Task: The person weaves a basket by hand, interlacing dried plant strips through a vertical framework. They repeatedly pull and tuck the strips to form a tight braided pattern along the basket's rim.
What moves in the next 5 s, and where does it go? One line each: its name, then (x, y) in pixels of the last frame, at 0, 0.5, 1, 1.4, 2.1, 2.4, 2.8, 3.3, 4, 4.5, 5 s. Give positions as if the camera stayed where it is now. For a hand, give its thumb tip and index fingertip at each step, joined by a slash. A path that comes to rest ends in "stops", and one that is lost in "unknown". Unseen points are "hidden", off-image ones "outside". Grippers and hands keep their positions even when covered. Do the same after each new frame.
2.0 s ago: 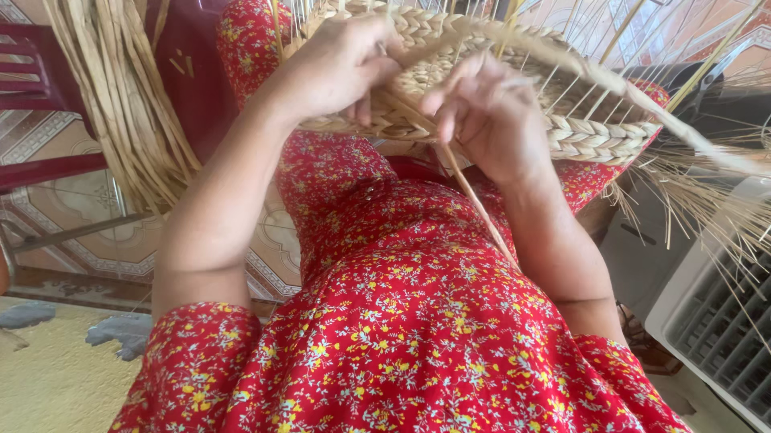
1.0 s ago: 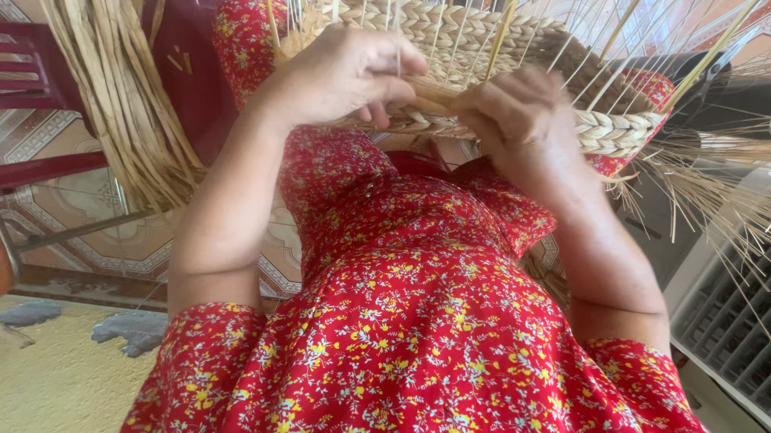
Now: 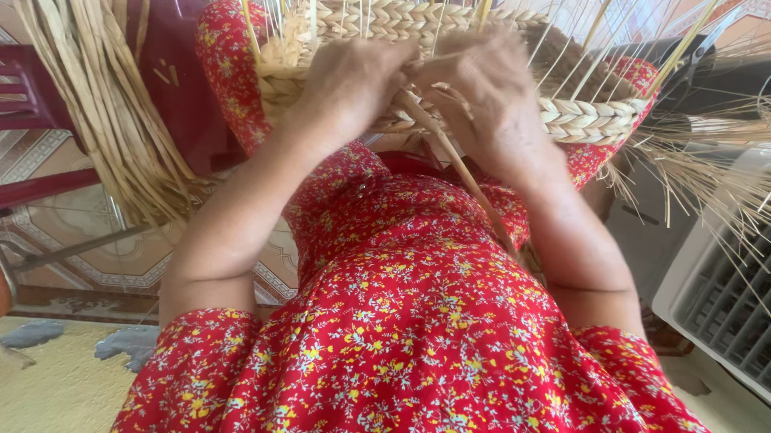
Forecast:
dried plant strip: (464, 174) (459, 168) (442, 92) (462, 32) (462, 172) (462, 172) (477, 94) (478, 172) (477, 174) (503, 93) (458, 38)
left hand: (409, 55)/(407, 63) (402, 55)/(410, 64) (425, 91)/(427, 85) (403, 72)/(408, 69) (430, 68)/(435, 78) (405, 36)/(405, 44) (447, 73)/(432, 79) (420, 67)/(425, 62) (412, 60)/(417, 67) (460, 97)/(452, 97) (440, 89)/(431, 88)
right hand: (420, 91)/(427, 79) (454, 105)/(452, 101) (474, 95)/(470, 89) (454, 40)/(453, 32) (478, 115)/(490, 98) (456, 143)/(488, 104) (490, 106)/(489, 89) (437, 97)/(445, 94) (487, 116)/(497, 106) (530, 101)/(534, 100) (460, 47)/(476, 30)

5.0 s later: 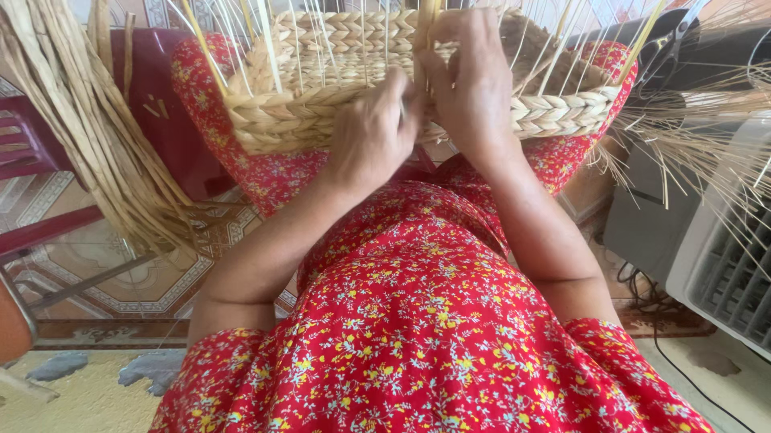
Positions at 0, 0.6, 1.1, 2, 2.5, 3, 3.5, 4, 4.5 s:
woven basket with upright stakes: (419, 75) (417, 75) (411, 72) (405, 81) (399, 77) (389, 81) (416, 73) (396, 63) (414, 65)
dried plant strip: (426, 36) (492, 48) (618, 80) (579, 142) (451, 127) (468, 162) (478, 140) stops
left hand: (415, 89)/(406, 89) (417, 81)/(418, 81) (386, 81)/(397, 85) (434, 74)/(427, 75) (431, 73)/(429, 67) (429, 73)/(444, 70) (228, 62)/(241, 43) (71, 122)/(67, 112) (45, 90)/(45, 84)
right hand: (427, 46)/(440, 27) (503, 79)/(491, 76) (598, 92)/(590, 87) (456, 141)/(437, 126) (458, 88)/(457, 89) (468, 106)/(485, 101) (631, 33)/outside (620, 42)/(619, 15) (625, 41)/(614, 22)

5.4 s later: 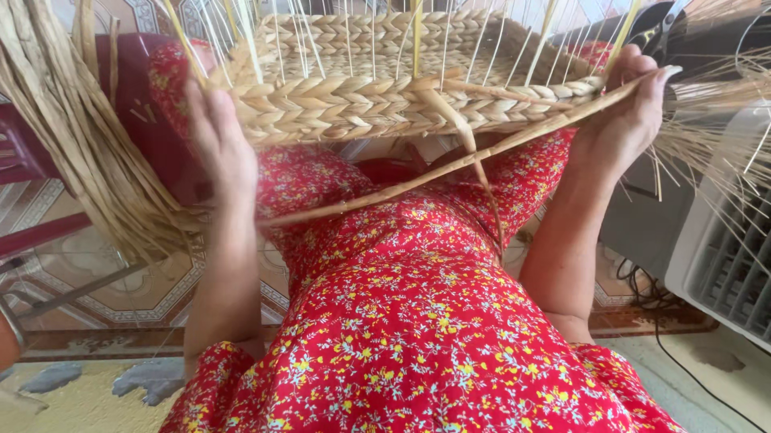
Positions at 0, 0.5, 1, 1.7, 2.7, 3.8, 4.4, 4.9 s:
woven basket with upright stakes: (416, 75) (412, 70) (390, 73) (372, 64) stops
dried plant strip: (470, 147) (470, 147) (470, 147) (449, 147) (447, 84) (469, 167) (452, 114) (510, 38)
dried plant strip: (464, 162) (462, 160) (601, 221) (558, 143) hidden (485, 98) (557, 89) (614, 226)
left hand: (200, 88)/(194, 65) (200, 88)/(203, 58) (193, 76)/(189, 64) (403, 64)/(392, 68) (420, 72)/(424, 62) (437, 68)/(455, 72) (437, 91)/(449, 58) (442, 68)/(441, 61)
right hand: (688, 65)/(654, 49) (660, 72)/(629, 53) (756, 100)/(762, 82) (436, 73)/(441, 60) (470, 89)/(469, 81) (509, 118)/(513, 93) (457, 125)/(452, 79) (469, 83)/(475, 68)

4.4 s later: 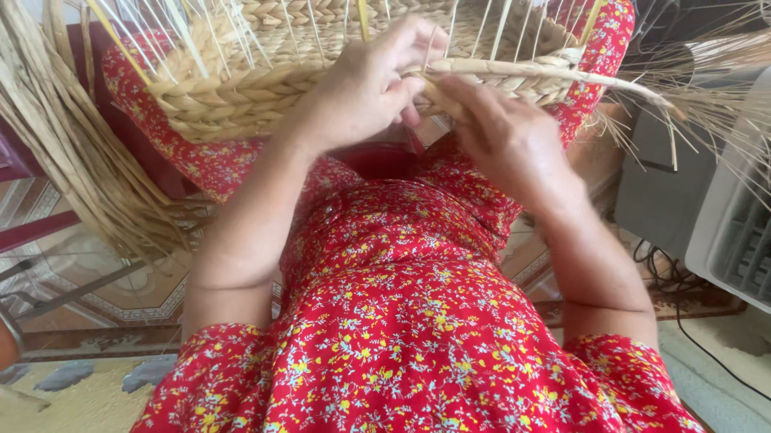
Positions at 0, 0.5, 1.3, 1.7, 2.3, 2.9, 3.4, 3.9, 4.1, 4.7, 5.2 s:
dried plant strip: (448, 103) (505, 22) (483, 83) (519, 156) (525, 41) (532, 135) (522, 131) (609, 115) (650, 107) (563, 158) (531, 130)
dried plant strip: (554, 72) (619, 211) (638, 155) (664, 101) (640, 189) (532, 62) (587, 62) (680, 76) (655, 34) (600, 58) (557, 77)
left hand: (432, 80)/(443, 45) (437, 57)/(435, 49) (454, 63)/(462, 68) (433, 73)/(423, 59) (469, 68)/(457, 60) (469, 58)/(480, 50) (451, 36)/(450, 37) (497, 62)/(482, 58) (477, 60)/(473, 60) (496, 63)/(497, 62) (475, 46)/(480, 47)
right hand: (454, 115)/(447, 67) (464, 71)/(470, 55) (479, 96)/(501, 72) (502, 118)/(517, 100) (487, 75)/(492, 67) (539, 71)/(562, 36) (538, 104)/(566, 76) (530, 93)/(525, 86) (520, 57)/(513, 48) (532, 77)/(555, 48) (542, 88)/(560, 75)

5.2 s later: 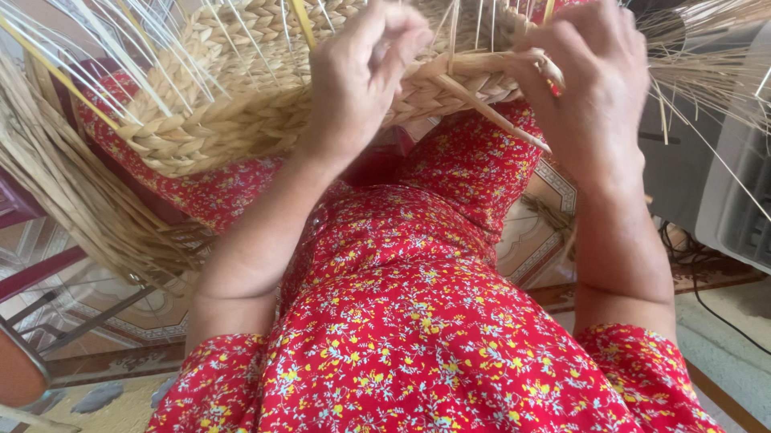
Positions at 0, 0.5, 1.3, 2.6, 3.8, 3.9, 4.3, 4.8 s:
dried plant strip: (500, 118) (508, 92) (521, 51) (611, 109) hidden hidden (522, 33) (511, 55)
dried plant strip: (518, 60) (674, 73) (525, 162) (495, 30) (539, 65) (693, 47) (692, 93) (686, 89)
left hand: (430, 41)/(435, 41) (477, 76)/(465, 32) (484, 56)/(477, 54) (467, 44)/(463, 36) (513, 70)/(508, 56) (511, 56)/(501, 52) (490, 40)/(489, 36) (498, 34)/(501, 13)
right hand: (504, 74)/(520, 58) (536, 84)/(528, 77) (523, 63)/(540, 47) (505, 32)/(497, 32) (564, 87)/(563, 75) (554, 79)/(550, 71) (514, 45)/(522, 45) (544, 54)/(546, 46)

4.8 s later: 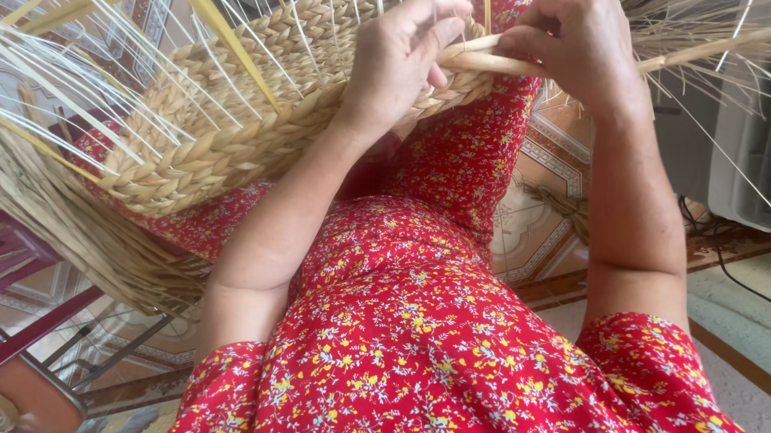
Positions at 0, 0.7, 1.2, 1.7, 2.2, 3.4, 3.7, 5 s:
woven basket with upright stakes: (295, 99) (291, 101) (293, 87) (272, 89) (272, 89) (309, 95) (302, 84) (299, 80)
dried plant strip: (476, 46) (509, 18) outside (503, 1) stops
dried plant strip: (669, 58) (576, 36) (539, 109) (530, 123) (526, 114) stops
dried plant strip: hidden hidden hidden hidden hidden (668, 128) (714, 178) (512, 43)
left hand: (458, 26)/(459, 4) (482, 41)/(486, 37) (466, 47)/outside unknown
right hand: (513, 39)/(514, 30) (559, 72)/(568, 58) (534, 88)/(528, 79) (540, 131)/(524, 133) (575, 103)/(567, 84) (748, 53)/(750, 40) (731, 65)/(737, 52) (515, 44)/(512, 36)

